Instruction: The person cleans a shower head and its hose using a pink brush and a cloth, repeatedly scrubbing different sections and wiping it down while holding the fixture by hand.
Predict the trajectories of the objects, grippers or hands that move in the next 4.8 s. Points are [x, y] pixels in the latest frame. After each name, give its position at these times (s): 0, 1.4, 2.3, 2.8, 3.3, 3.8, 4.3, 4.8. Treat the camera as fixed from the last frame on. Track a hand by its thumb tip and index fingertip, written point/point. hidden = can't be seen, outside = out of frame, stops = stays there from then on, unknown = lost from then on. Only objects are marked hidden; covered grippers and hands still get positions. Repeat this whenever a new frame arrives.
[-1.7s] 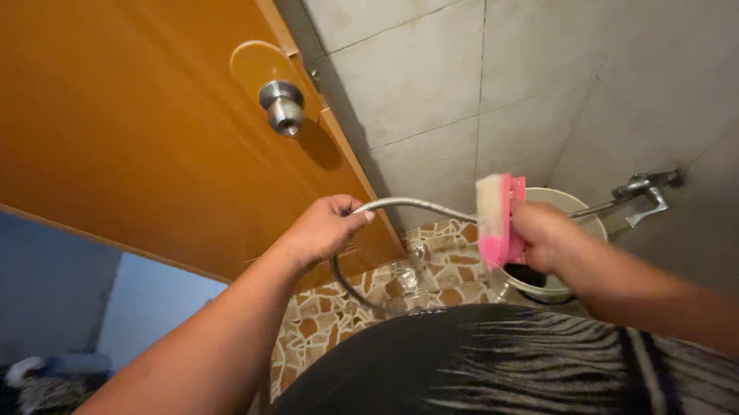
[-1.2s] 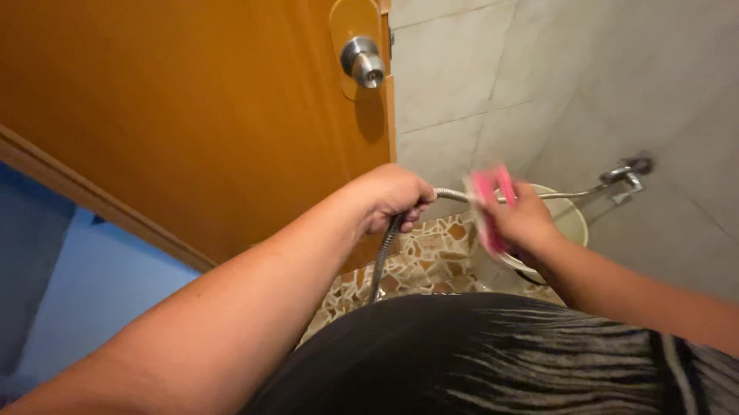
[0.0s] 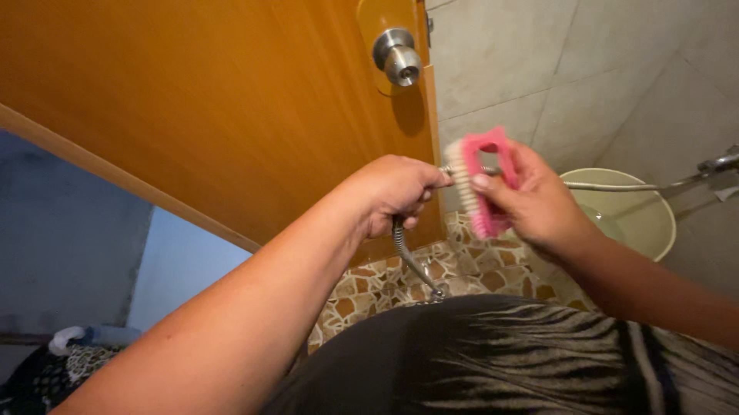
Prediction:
pink scrub brush: [483, 182] [586, 170] [516, 225] [504, 179] [525, 210] [497, 190] [504, 224] [453, 172]
metal shower hose with shower head: [441, 174] [473, 166] [463, 167] [461, 176] [461, 180] [455, 176] [451, 150] [429, 223]
left hand: [450, 176]/[440, 187] [439, 173]/[443, 192] [436, 169]/[431, 187] [451, 190]/[452, 189] [451, 190]/[451, 186] [447, 194]/[448, 194] [433, 165]/[434, 169] [408, 112]/[440, 151]
right hand: [483, 181]/[482, 157] [581, 163]/[576, 159] [519, 198]/[507, 206] [494, 178]/[515, 132] [505, 178]/[517, 164] [487, 176]/[494, 163] [517, 196]/[485, 202] [463, 128]/[421, 145]

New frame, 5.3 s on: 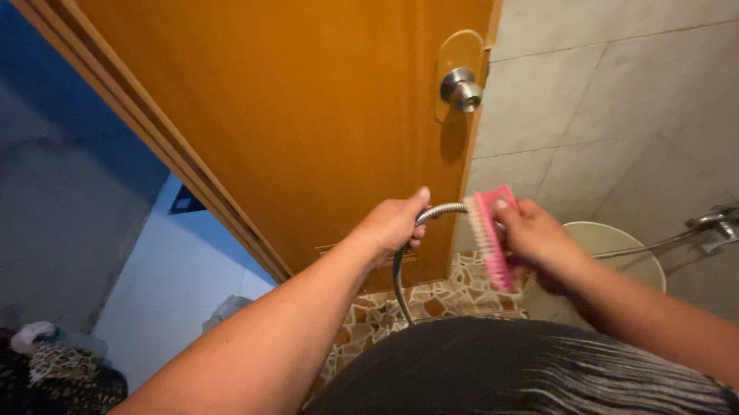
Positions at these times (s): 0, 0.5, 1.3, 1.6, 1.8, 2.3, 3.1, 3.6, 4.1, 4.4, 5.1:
pink scrub brush: [493, 236] [440, 226] [440, 216] [489, 231] [431, 202] [461, 220] [447, 210] [543, 280] [554, 245] [509, 233] [484, 236]
metal shower hose with shower head: [443, 209] [400, 234] [398, 205] [412, 194] [394, 212] [429, 219] [426, 214] [459, 200] [464, 211] [459, 200] [436, 208]
left hand: [425, 191]/[433, 217] [394, 153]/[432, 216] [377, 137]/[425, 210] [375, 137]/[428, 208] [380, 142]/[413, 223] [426, 218]/[426, 233] [425, 211]/[425, 220] [430, 191]/[435, 211] [433, 208]/[432, 228] [435, 201]/[433, 222] [419, 200]/[424, 214]
right hand: [495, 204]/[492, 222] [443, 201]/[438, 196] [440, 198]/[436, 190] [471, 204]/[472, 209] [437, 193]/[431, 185] [460, 198]/[457, 202] [446, 185]/[439, 191] [556, 277]/[544, 270] [538, 227]/[529, 222] [497, 226]/[479, 223] [485, 225]/[493, 215]

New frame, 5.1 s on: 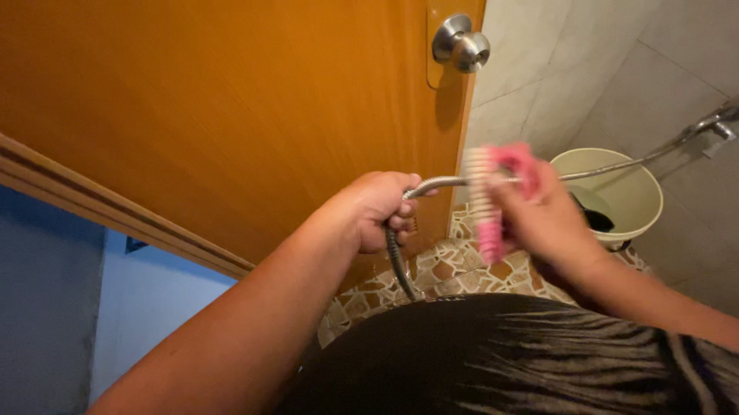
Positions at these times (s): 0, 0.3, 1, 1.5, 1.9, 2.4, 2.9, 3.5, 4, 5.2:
pink scrub brush: [497, 198] [513, 198] [480, 202] [471, 199] [494, 220] [438, 210] [433, 192] [373, 233] [330, 246] [383, 255]
metal shower hose with shower head: [439, 182] [447, 180] [436, 212] [432, 202] [427, 182] [406, 255] [375, 212] [311, 245] [286, 285] [335, 275]
left hand: [417, 178]/[428, 191] [428, 182]/[446, 192] [420, 227]/[421, 213] [424, 214]/[422, 209] [413, 172]/[420, 187] [378, 168]/[408, 192] [343, 216]/[361, 229] [250, 204]/[330, 249] [241, 196]/[316, 245] [307, 201]/[369, 263]
right hand: [497, 188]/[498, 173] [488, 172]/[494, 169] [473, 193]/[462, 194] [463, 188]/[455, 187] [493, 188]/[466, 203] [429, 182]/[398, 193] [426, 174]/[416, 188] [354, 235]/[374, 195] [330, 250]/[336, 201] [379, 254]/[384, 222]

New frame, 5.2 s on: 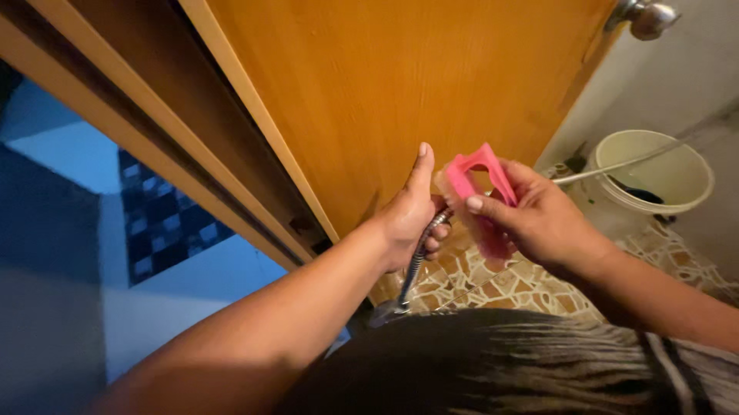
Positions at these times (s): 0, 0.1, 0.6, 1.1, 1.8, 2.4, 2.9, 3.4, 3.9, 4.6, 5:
pink scrub brush: [478, 203] [504, 196] [530, 192] [482, 167] [511, 169] [512, 186] [520, 179] [579, 162] [533, 193] [539, 192] [519, 176]
metal shower hose with shower head: [438, 220] [453, 204] [459, 182] [442, 193] [457, 180] [495, 167] [491, 159] [498, 190] [476, 195] [479, 188] [471, 181]
left hand: [417, 149]/[466, 210] [416, 145]/[470, 213] [410, 123]/[466, 196] [398, 132]/[465, 198] [438, 125]/[470, 184] [464, 178]/[463, 203] [456, 170]/[457, 193] [463, 199]/[452, 202] [455, 210]/[449, 198] [453, 200]/[444, 201] [451, 185]/[449, 194]
right hand: [480, 200]/[475, 175] [493, 189]/[494, 171] [506, 172]/[511, 159] [472, 178]/[480, 152] [508, 181]/[517, 156] [514, 180]/[499, 185] [520, 171]/[505, 181] [579, 150]/[565, 138] [519, 181]/[517, 182] [519, 180]/[525, 174] [510, 177]/[513, 163]

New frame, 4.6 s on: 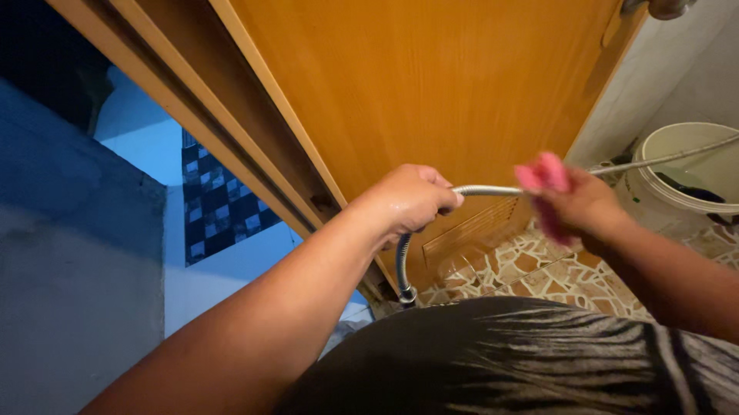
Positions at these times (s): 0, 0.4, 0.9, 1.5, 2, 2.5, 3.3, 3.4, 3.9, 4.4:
pink scrub brush: [546, 194] [526, 178] [529, 192] [482, 176] [488, 180] [506, 170] [465, 208] [470, 187] [513, 137] [494, 206]
metal shower hose with shower head: [485, 189] [477, 182] [478, 187] [437, 191] [443, 192] [459, 177] [506, 161] [428, 225] [440, 172] [440, 199]
left hand: [460, 200]/[451, 202] [457, 186]/[456, 195] [452, 184]/[448, 195] [449, 173]/[446, 186] [450, 179]/[449, 189] [450, 172]/[448, 181] [436, 138]/[455, 141] [426, 144]/[452, 158] [432, 221]/[438, 210] [430, 227]/[456, 211]
right hand: [525, 181]/[532, 176] [516, 178]/[519, 165] [506, 174]/[511, 165] [490, 177]/[487, 152] [500, 183]/[497, 159] [508, 175]/[508, 147] [465, 169]/[423, 189] [471, 153]/[428, 165] [507, 124]/[480, 145] [498, 176]/[509, 185]

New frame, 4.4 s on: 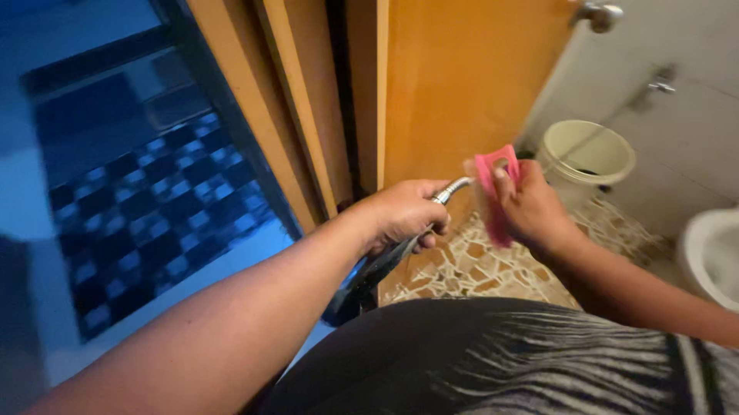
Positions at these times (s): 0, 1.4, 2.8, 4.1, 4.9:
pink scrub brush: [493, 194] [532, 73] [516, 98] [541, 170] [476, 213]
metal shower hose with shower head: [447, 194] [459, 174] [447, 182] [442, 201] [439, 216]
left hand: [443, 222]/[462, 203] [528, 136]/[533, 124] [506, 152]/[522, 132] [501, 168]/[486, 189] [444, 231]/[438, 222]
right hand: [495, 164]/[502, 173] [535, 100]/[552, 60] [514, 130]/[536, 83] [527, 160]/[529, 141] [473, 197]/[468, 203]

